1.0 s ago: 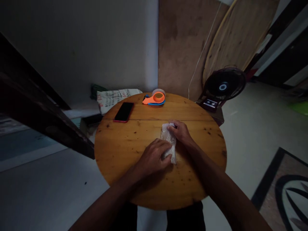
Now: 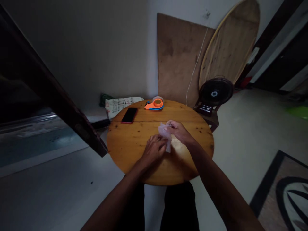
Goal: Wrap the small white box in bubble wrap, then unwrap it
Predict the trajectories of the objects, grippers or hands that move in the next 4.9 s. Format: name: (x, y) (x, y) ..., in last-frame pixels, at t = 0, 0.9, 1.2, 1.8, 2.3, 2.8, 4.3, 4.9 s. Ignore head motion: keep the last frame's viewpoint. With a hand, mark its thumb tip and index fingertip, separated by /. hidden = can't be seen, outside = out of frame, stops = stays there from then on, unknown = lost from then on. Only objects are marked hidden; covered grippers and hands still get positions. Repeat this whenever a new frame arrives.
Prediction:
clear bubble wrap sheet: (166, 135) (164, 141) (164, 140) (164, 146) (164, 146) (163, 147) (162, 139) (162, 139)
left hand: (165, 146)/(169, 141) (165, 145)/(163, 132) (165, 145)/(164, 133) (162, 148)/(165, 141) (160, 148)/(164, 142) (156, 154)/(163, 145) (164, 139)/(164, 137) (162, 139)/(164, 133)
right hand: (165, 128)/(167, 128) (166, 139)/(168, 139) (167, 137)/(168, 138) (167, 149)/(165, 151) (168, 150)/(165, 150) (167, 154)/(164, 153) (163, 142)/(162, 134) (164, 140)/(163, 135)

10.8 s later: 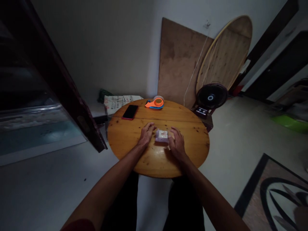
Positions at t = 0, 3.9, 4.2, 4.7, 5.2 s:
left hand: (154, 127)/(155, 124) (168, 219)/(169, 211) (157, 145)/(160, 138) (162, 137)/(164, 134) (161, 138)/(160, 131)
right hand: (171, 135)/(169, 131) (175, 132)/(173, 129) (165, 128)/(165, 125) (165, 126)/(163, 128) (166, 136)/(161, 135)

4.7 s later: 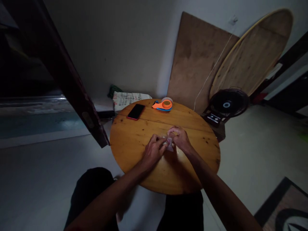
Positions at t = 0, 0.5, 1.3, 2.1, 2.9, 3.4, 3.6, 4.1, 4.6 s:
left hand: (166, 145)/(168, 141) (164, 146)/(165, 138) (163, 146)/(168, 144) (163, 146)/(168, 145) (163, 146)/(168, 143) (157, 143)/(161, 140) (132, 144)/(137, 139) unknown
right hand: (170, 133)/(167, 135) (170, 146)/(164, 143) (174, 146)/(172, 140) (167, 149)/(169, 137) (168, 149)/(168, 141) (167, 151)/(167, 142) (168, 151)/(167, 142) (185, 159)/(183, 154) (184, 161)/(182, 158)

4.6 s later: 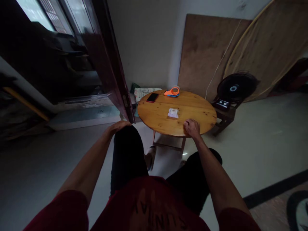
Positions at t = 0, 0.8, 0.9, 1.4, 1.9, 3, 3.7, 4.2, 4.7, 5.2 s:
left hand: (130, 124)/(131, 127) (145, 132)/(145, 126) (146, 139)/(144, 130) (161, 123)/(162, 118) (172, 111)/(170, 106) (173, 112)/(171, 105) (175, 109)/(175, 104) (175, 112)/(177, 108) (173, 108)/(173, 109) (167, 106)/(167, 107)
right hand: (186, 122)/(185, 122) (187, 123)/(186, 122) (187, 122)/(185, 122) (187, 122)/(185, 122) (187, 124)/(185, 123) (174, 107)/(174, 106) (181, 100)/(180, 103) (177, 104)/(180, 109) (177, 107)/(178, 109) (184, 103)/(184, 105)

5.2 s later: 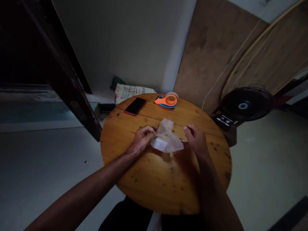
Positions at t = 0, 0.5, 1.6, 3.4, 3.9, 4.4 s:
small white box: (161, 144) (167, 140) stops
left hand: (155, 136)/(153, 135) (146, 130)/(143, 125) (157, 132)/(158, 128) (159, 158)/(160, 159) (158, 136)/(164, 123) (159, 137)/(166, 122)
right hand: (185, 129)/(184, 131) (186, 135)/(184, 135) (188, 133)/(185, 134) (187, 131)/(184, 131) (188, 133)/(188, 128) (192, 131)/(193, 125)

